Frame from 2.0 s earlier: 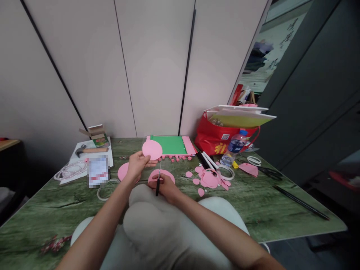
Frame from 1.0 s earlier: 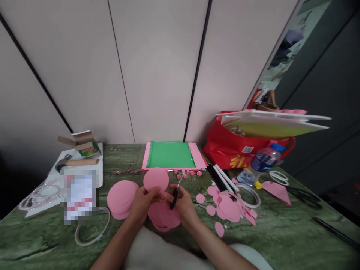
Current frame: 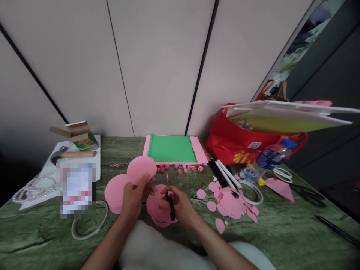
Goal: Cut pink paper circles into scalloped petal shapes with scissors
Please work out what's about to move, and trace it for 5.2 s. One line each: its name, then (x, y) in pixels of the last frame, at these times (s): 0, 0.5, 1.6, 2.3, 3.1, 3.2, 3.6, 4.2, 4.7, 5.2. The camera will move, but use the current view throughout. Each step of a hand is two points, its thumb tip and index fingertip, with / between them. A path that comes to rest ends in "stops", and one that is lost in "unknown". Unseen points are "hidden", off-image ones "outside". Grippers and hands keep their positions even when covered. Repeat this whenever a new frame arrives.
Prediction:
pink paper circle: (142, 171) (150, 173) (153, 175) (154, 176) (155, 178) stops
left hand: (152, 176)/(154, 182) (158, 180)/(156, 195) (161, 183)/(157, 196) (164, 186)/(160, 200) (164, 187)/(159, 200) (165, 187)/(159, 201) (164, 187)/(158, 202) (164, 187)/(159, 204) (166, 189)/(159, 205) (164, 187)/(156, 203)
right hand: (157, 205)/(162, 195) (155, 214)/(159, 203) (154, 214)/(159, 204) (156, 209)/(163, 204) (156, 207)/(165, 194) (156, 207)/(165, 194) (156, 207)/(166, 197) (156, 206)/(164, 200) (157, 205)/(165, 194) (157, 205)/(166, 197)

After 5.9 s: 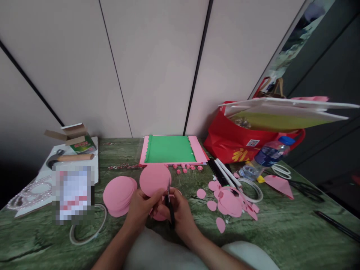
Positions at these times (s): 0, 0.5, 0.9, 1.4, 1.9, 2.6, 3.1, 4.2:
left hand: (165, 189)/(159, 205) (166, 191)/(160, 208) (164, 191)/(160, 206) (164, 188)/(161, 205) (165, 191)/(161, 205) (164, 189)/(157, 205) (164, 190)/(155, 205) (163, 189)/(154, 199)

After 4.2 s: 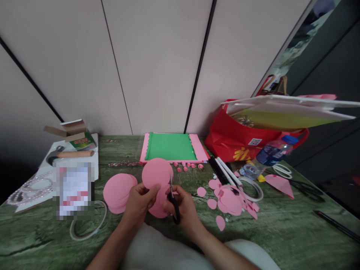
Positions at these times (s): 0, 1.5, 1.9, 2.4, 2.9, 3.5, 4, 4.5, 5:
left hand: (163, 186)/(154, 196) (163, 187)/(156, 201) (163, 186)/(157, 198) (165, 188)/(158, 202) (165, 187)/(157, 199) (161, 183)/(155, 194) (166, 188)/(159, 202) (165, 188)/(158, 201) (164, 186)/(156, 198)
right hand: (159, 204)/(167, 196) (156, 209)/(166, 197) (156, 207)/(165, 199) (157, 208)/(166, 192) (157, 207)/(167, 195) (157, 206)/(166, 199) (157, 207)/(168, 189) (157, 208)/(167, 194) (156, 206)/(167, 196)

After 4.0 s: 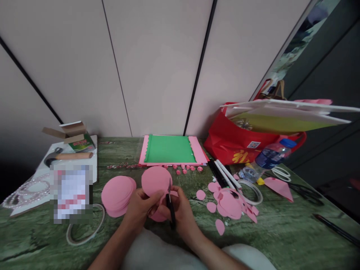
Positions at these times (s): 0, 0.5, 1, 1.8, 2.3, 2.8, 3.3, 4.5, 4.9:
right hand: (156, 210)/(167, 191) (156, 211)/(166, 197) (155, 210)/(166, 199) (153, 214)/(166, 196) (155, 214)/(166, 199) (156, 211)/(166, 201) (153, 215)/(165, 200) (155, 212)/(163, 205) (156, 211)/(165, 197)

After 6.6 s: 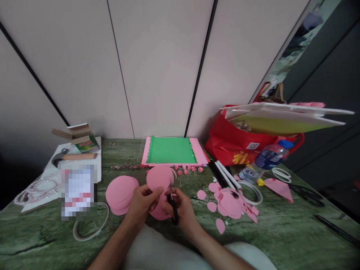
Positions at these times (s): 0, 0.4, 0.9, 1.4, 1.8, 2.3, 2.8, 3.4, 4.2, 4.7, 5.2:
right hand: (158, 208)/(167, 197) (159, 206)/(166, 198) (157, 207)/(165, 202) (159, 207)/(167, 199) (159, 206)/(167, 200) (156, 210)/(163, 205) (156, 207)/(165, 199) (155, 209)/(164, 203) (155, 209)/(164, 200) (155, 208)/(164, 202) (156, 208)/(166, 195)

